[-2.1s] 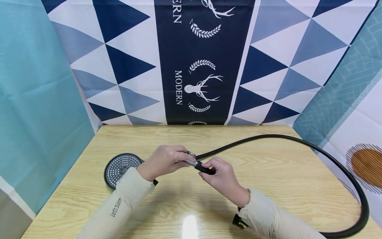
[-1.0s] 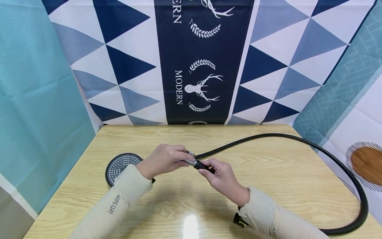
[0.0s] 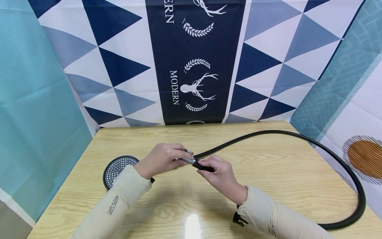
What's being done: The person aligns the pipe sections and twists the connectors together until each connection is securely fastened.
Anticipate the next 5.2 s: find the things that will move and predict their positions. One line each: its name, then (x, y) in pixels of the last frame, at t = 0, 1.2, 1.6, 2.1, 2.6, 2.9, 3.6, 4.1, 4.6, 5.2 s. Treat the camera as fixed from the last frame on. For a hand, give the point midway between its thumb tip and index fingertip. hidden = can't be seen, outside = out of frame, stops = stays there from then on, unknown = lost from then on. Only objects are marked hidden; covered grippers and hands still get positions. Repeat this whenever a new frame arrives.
chrome angle valve: (187, 157) (187, 158) (187, 158) (187, 159) (185, 160) (185, 161) (186, 162) (185, 161) (185, 161) (174, 157)
left hand: (196, 161) (197, 162) (196, 162) (196, 164) (196, 164) (196, 165) (196, 166) (196, 165) (195, 165) (183, 162)
right hand: (204, 168) (205, 168) (204, 169) (203, 169) (203, 170) (203, 170) (203, 170) (203, 170) (201, 168) (188, 169)

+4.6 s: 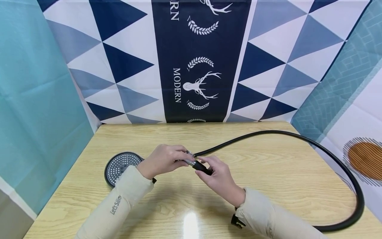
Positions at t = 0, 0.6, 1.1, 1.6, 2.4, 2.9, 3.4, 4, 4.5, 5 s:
black shower hose: (338, 161) (335, 163) (331, 162) (331, 162) (332, 163) (333, 164) (337, 166) (336, 165) (334, 164) (332, 163)
chrome angle valve: (187, 158) (176, 155) (164, 153) (162, 152) (165, 151) (164, 155) (166, 158) stops
left hand: (197, 162) (185, 160) (172, 157) (170, 156) (174, 152) (173, 158) (174, 163) (174, 161) stops
right hand: (203, 166) (190, 167) (178, 163) (175, 161) (178, 162) (178, 166) stops

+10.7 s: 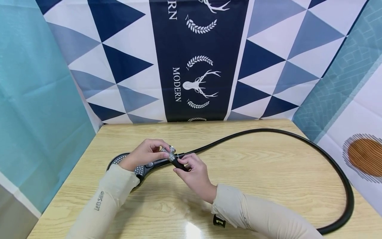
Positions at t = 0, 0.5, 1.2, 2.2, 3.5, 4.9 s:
left hand: (176, 155) (178, 155) (178, 156) (180, 157) (179, 156) (181, 165)

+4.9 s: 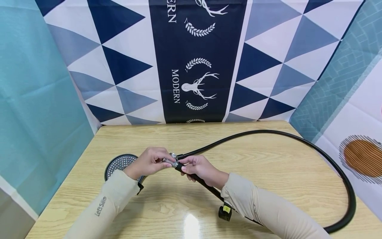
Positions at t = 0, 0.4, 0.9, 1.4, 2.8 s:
chrome angle valve: (172, 161) (173, 162) (174, 160) (174, 169) hidden
right hand: (186, 166) (186, 172) (189, 171) (188, 179) unknown

